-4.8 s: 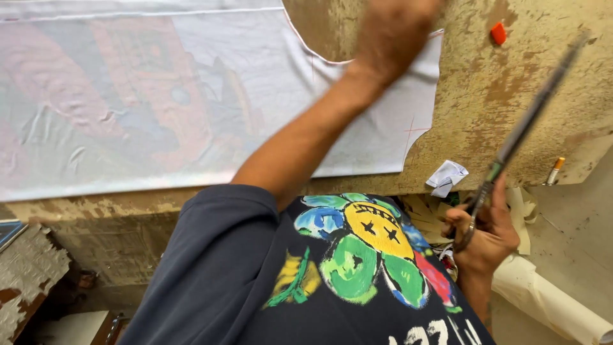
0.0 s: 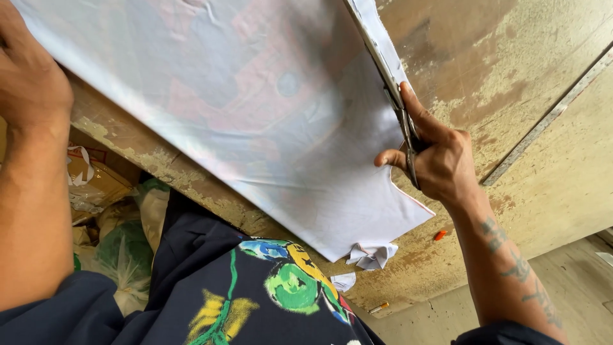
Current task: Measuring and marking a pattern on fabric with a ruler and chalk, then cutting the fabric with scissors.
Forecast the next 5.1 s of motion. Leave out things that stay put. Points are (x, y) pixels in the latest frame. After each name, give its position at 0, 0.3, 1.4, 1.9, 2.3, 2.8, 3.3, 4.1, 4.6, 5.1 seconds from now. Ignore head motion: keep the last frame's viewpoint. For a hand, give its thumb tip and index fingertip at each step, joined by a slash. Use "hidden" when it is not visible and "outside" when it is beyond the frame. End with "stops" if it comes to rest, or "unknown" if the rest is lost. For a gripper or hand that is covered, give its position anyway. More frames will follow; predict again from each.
large metal tailor scissors: (396, 101) (392, 91) (361, 21) outside outside outside outside hidden (402, 269) (410, 293)
left hand: outside/(9, 54) outside unknown
right hand: (379, 167)/(406, 91) (377, 157)/(406, 86) (356, 117)/(381, 35) (330, 84)/outside (309, 40)/outside outside outside outside (353, 264)/(387, 268) (367, 277)/(395, 284)

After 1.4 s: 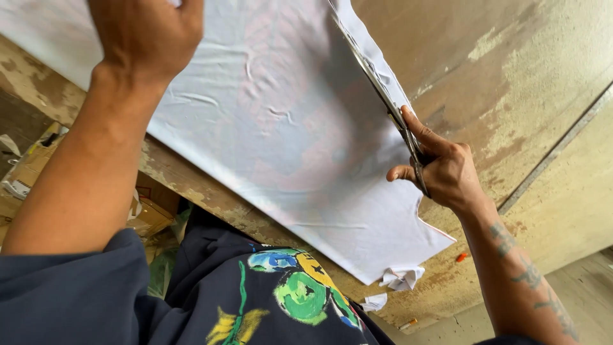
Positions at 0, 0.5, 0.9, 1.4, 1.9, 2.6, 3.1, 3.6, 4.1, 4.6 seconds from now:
large metal tailor scissors: (395, 115) (382, 87) (364, 56) (328, 0) outside outside (432, 293) (436, 310) (445, 320) (445, 320)
crumpled white fabric offcut: (402, 278) (402, 278) (402, 278) (402, 278) (402, 278) (402, 278) (402, 278) (402, 278) (401, 280) (424, 299)
right hand: (390, 177)/(406, 114) (373, 160)/(396, 88) (359, 135)/(383, 59) (332, 108)/(359, 14) (305, 75)/outside outside (387, 288)/(416, 290) (396, 296)/(422, 301) (402, 289)/(408, 285) (364, 256)/(400, 253)

